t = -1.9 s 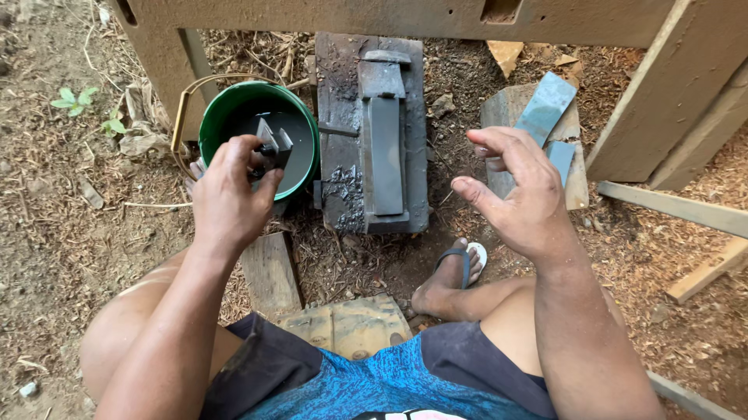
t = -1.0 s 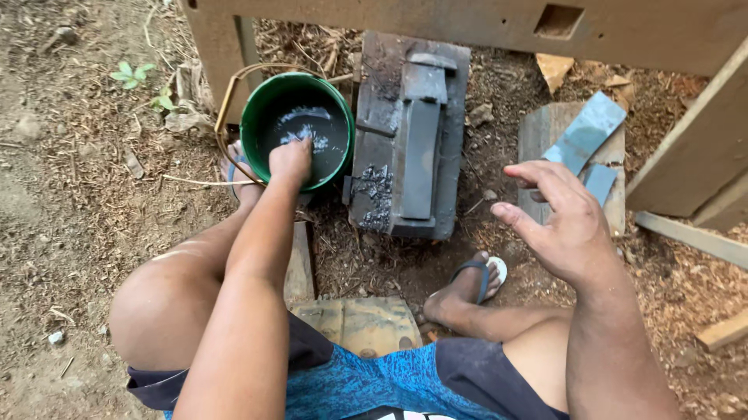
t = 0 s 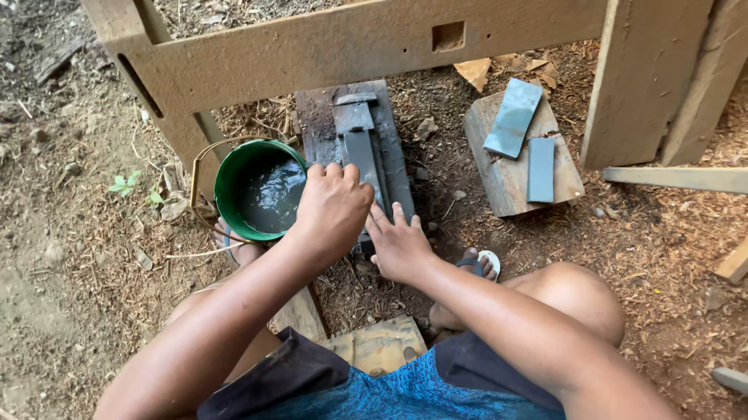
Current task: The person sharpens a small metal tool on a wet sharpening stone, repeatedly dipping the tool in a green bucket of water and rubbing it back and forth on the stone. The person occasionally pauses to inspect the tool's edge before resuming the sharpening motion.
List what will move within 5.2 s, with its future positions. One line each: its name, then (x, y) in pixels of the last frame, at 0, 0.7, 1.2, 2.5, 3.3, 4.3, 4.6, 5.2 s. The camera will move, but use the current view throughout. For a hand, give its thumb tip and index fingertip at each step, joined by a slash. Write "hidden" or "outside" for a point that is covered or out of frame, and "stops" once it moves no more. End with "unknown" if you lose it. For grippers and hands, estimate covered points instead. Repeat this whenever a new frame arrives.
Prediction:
metal blade in sharpening holder with black knobs: (314, 169) (343, 151) (374, 214) (369, 209) (367, 193) (371, 235) (360, 189) (361, 209)
left hand: (357, 204)/(359, 196) (320, 166)/(333, 141) (375, 229)/(388, 209) (374, 213)/(368, 191) (369, 205)/(366, 185) (366, 233)/(357, 209) (356, 214)/(346, 194) (359, 223)/(343, 209)
right hand: (375, 261)/(369, 209) (346, 197)/(362, 158) (405, 267)/(414, 242) (380, 215)/(373, 194) (384, 202)/(373, 184) (382, 231)/(378, 207) (376, 214)/(378, 197) (373, 213)/(372, 200)

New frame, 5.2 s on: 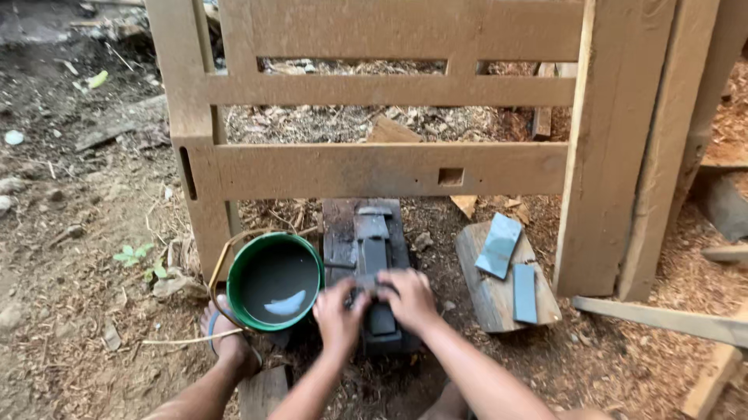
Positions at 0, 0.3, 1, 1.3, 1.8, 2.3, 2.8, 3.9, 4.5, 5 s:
metal blade in sharpening holder with black knobs: (368, 288) (374, 324) (370, 300) (363, 275) (367, 301) (379, 307) (376, 258) (382, 294) (374, 277) (374, 322)
left hand: (365, 300)/(352, 286) (369, 309)/(354, 292) (372, 304)/(356, 288) (366, 297)/(351, 281) (369, 301)/(354, 283) (374, 305)/(364, 285) (373, 290)/(365, 272) (375, 304)/(370, 284) (371, 293)/(363, 273) (368, 309)/(359, 290)
right hand: (379, 293)/(379, 280) (376, 301)/(377, 289) (382, 306)/(385, 289) (378, 290)/(382, 275) (374, 296)/(377, 280) (388, 296)/(387, 287) (393, 280)/(395, 270) (392, 298)/(397, 288) (385, 291)/(388, 280) (383, 311)/(384, 294)

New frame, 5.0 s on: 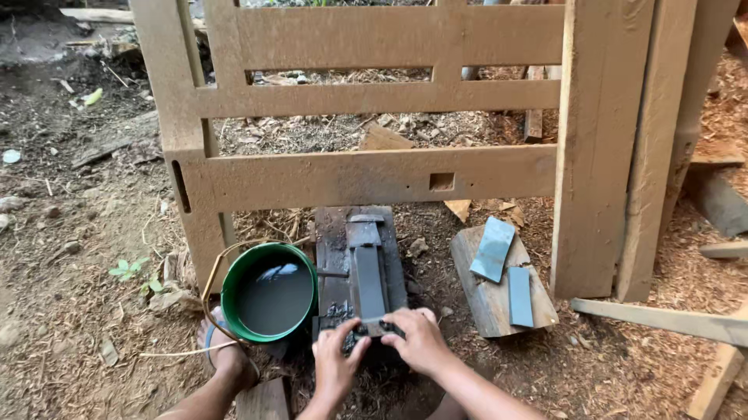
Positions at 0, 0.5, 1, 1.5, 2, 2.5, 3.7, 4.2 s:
metal blade in sharpening holder with black knobs: (372, 329) (366, 295) (355, 271) (362, 290) (370, 326) (372, 296) (372, 316) (374, 277)
left hand: (366, 317)/(356, 297) (363, 308)/(349, 293) (358, 294)/(344, 279) (365, 303)/(350, 290) (368, 327)/(354, 307) (370, 305)/(360, 289) (370, 315)/(368, 297) (373, 299)/(370, 281)
right hand: (380, 318)/(381, 301) (374, 298)/(374, 285) (372, 290)/(375, 276) (375, 299)/(376, 286) (378, 303)/(378, 290) (386, 298)/(384, 286) (377, 315)/(372, 300) (385, 297)/(380, 282)

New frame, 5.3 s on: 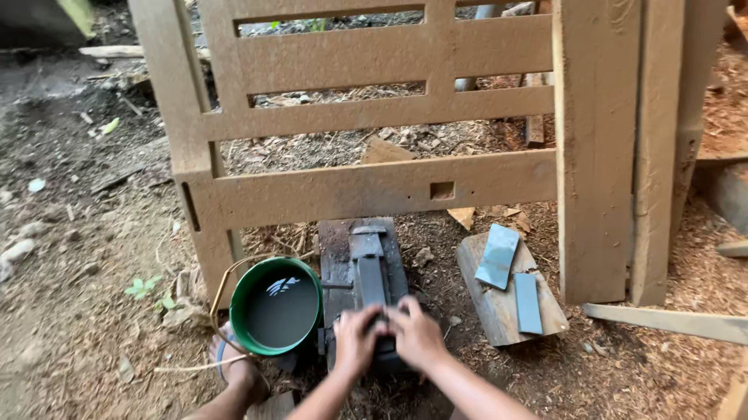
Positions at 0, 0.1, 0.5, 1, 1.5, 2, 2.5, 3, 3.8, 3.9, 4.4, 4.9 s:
metal blade in sharpening holder with black knobs: (381, 321) (378, 283) (371, 283) (364, 287) (370, 330) (370, 321) (356, 282) (359, 295) (368, 293) (374, 343) (374, 329) (373, 287)
left hand: (385, 321)/(381, 302) (379, 302)/(374, 286) (368, 306)/(359, 289) (363, 304)/(353, 287) (368, 320)/(354, 303) (367, 323)/(354, 311) (358, 297)/(343, 285) (365, 313)/(350, 299) (367, 318)/(358, 300) (373, 339)/(364, 317) (377, 331)/(372, 312) (376, 311)/(374, 295)
right hand: (388, 319)/(382, 303) (390, 306)/(384, 290) (388, 304)/(389, 289) (377, 301)/(379, 286) (378, 323)/(377, 309) (378, 315)/(375, 304) (370, 294)/(372, 282) (374, 308)/(376, 297) (382, 311)/(382, 295) (383, 334)/(379, 311) (381, 330)/(378, 313) (385, 308)/(379, 292)

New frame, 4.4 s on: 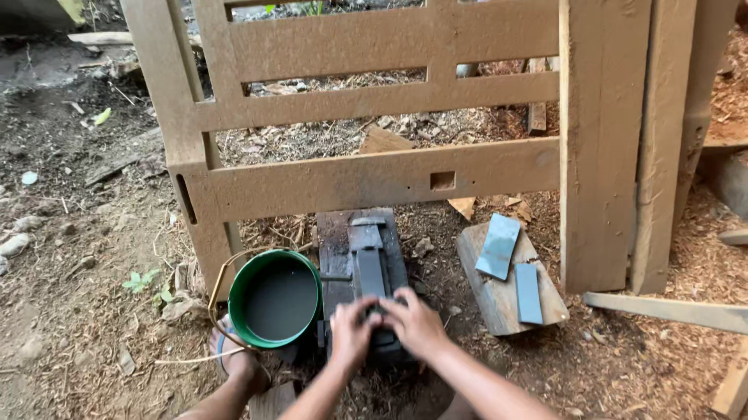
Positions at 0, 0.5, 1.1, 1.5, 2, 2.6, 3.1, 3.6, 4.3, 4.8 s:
metal blade in sharpening holder with black knobs: (376, 312) (375, 270) (379, 313) (382, 316) (380, 311) (372, 283) (383, 313) (376, 312) (376, 322) (375, 319)
left hand: (379, 314)/(374, 295) (378, 295)/(377, 279) (384, 311)/(381, 292) (384, 312)/(382, 292) (383, 309)/(381, 291) (374, 292)/(373, 274) (380, 311)/(373, 290) (373, 312)/(362, 295) (373, 322)/(358, 304) (377, 317)/(362, 304)
right hand: (383, 313)/(380, 296) (387, 292)/(382, 276) (383, 309)/(381, 294) (385, 313)/(384, 297) (384, 305)/(380, 290) (381, 291)/(380, 276) (388, 309)/(390, 285) (381, 306)/(382, 292) stops

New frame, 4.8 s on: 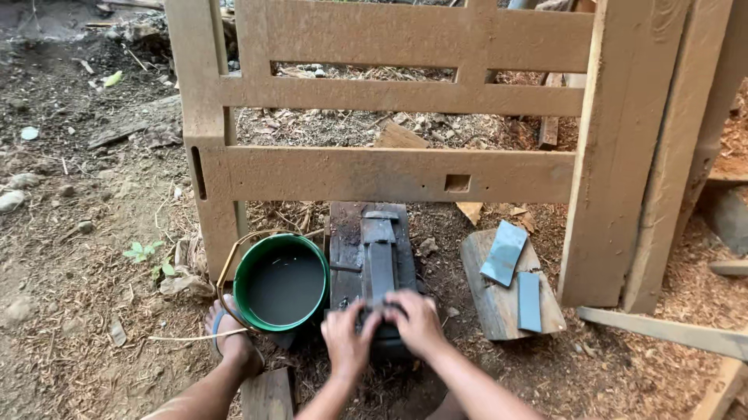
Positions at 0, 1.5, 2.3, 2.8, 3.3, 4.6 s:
metal blade in sharpening holder with black knobs: (376, 309) (387, 260) (395, 285) (386, 282) (380, 282) (380, 282)
left hand: (378, 307)/(364, 294) (382, 274)/(374, 254) (383, 292)/(384, 276) (374, 293)/(371, 271) (372, 289)/(367, 267) (373, 301)/(369, 278)
right hand: (383, 299)/(384, 287) (397, 259)/(400, 243) (393, 298)/(407, 268) (384, 295)/(401, 269) (381, 290)/(396, 265) (386, 301)/(395, 262)

